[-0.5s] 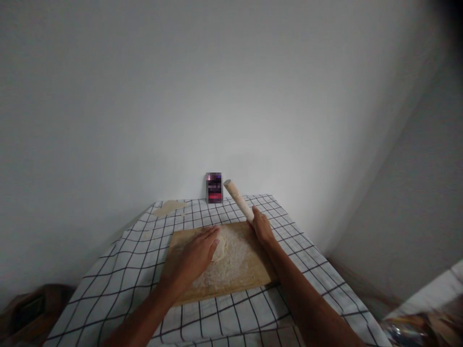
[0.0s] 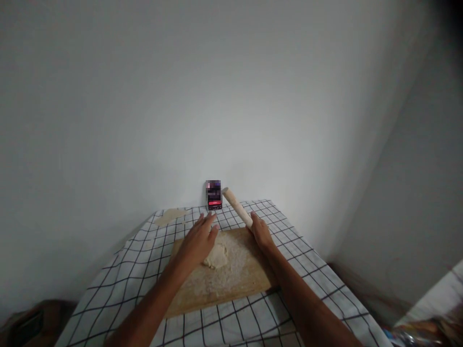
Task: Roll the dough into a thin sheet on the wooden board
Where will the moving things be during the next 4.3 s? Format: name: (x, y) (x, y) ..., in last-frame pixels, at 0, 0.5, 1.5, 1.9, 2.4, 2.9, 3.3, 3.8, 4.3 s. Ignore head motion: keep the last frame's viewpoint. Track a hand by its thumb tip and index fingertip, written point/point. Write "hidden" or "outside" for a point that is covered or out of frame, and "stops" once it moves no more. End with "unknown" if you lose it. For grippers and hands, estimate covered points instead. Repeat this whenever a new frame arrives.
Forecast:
wooden rolling pin: (241, 209) (242, 210) (214, 241) (216, 241) (217, 252) (237, 218) (241, 214) (240, 216) (219, 226)
small flat piece of dough: (216, 255) (216, 255) (217, 256) (218, 256) (216, 255) (213, 254) (215, 252) (183, 225) hidden
left hand: (217, 226)/(218, 216) (199, 205)/(209, 203) (207, 219)/(205, 223) (206, 220)/(203, 224) (209, 240)/(208, 234) (208, 250)/(200, 260) (211, 253)/(206, 250) (184, 220)/(180, 217) unknown

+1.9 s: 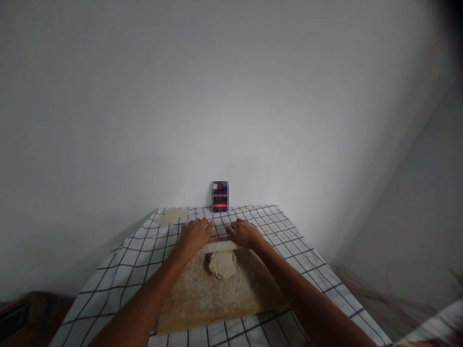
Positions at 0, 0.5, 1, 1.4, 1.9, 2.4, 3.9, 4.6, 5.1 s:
wooden rolling pin: (221, 246) (224, 260) (249, 224) (253, 221) (252, 222) (227, 232) (231, 265) (226, 257) (227, 274)
small flat piece of dough: (223, 263) (221, 263) (220, 262) (222, 259) (188, 227) hidden (193, 229) stops
left hand: (212, 222)/(207, 227) (216, 246)/(213, 238) (215, 257)/(205, 268) (217, 261)/(212, 257) (189, 221)/(185, 218) unknown
right hand: (227, 226)/(231, 233) (230, 254)/(228, 247) (262, 234)/(257, 253) (267, 230)/(261, 253) (265, 230)/(261, 254) (247, 238)/(252, 257) (249, 256)/(241, 246) (240, 241)/(243, 247) (246, 263)/(243, 252)

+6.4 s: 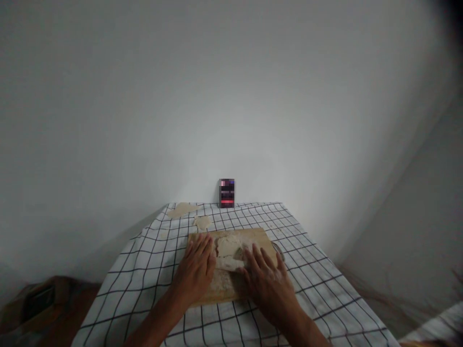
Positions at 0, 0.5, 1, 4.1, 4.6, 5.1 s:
wooden rolling pin: (229, 264) (231, 241) (231, 236) (225, 235) (224, 234) (228, 247)
left hand: (212, 257)/(217, 244) (217, 222)/(217, 216) unknown
right hand: (243, 269)/(242, 252) (239, 220)/(242, 227) (242, 218)/(244, 222) (226, 212)/(227, 216) (227, 214)/(230, 217) (240, 244)/(238, 240)

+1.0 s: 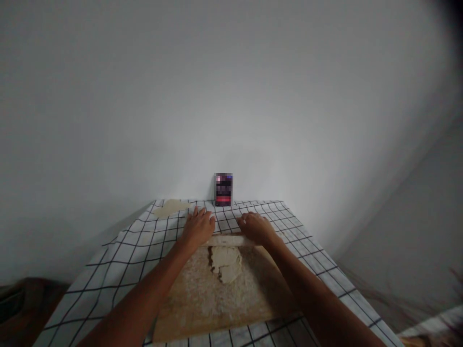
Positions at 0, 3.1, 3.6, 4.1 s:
wooden rolling pin: (227, 240) (220, 239) (218, 237) (223, 254)
right hand: (240, 219)/(242, 224) (221, 212)/(223, 217) (222, 214)/(225, 217) (238, 252)/(235, 245)

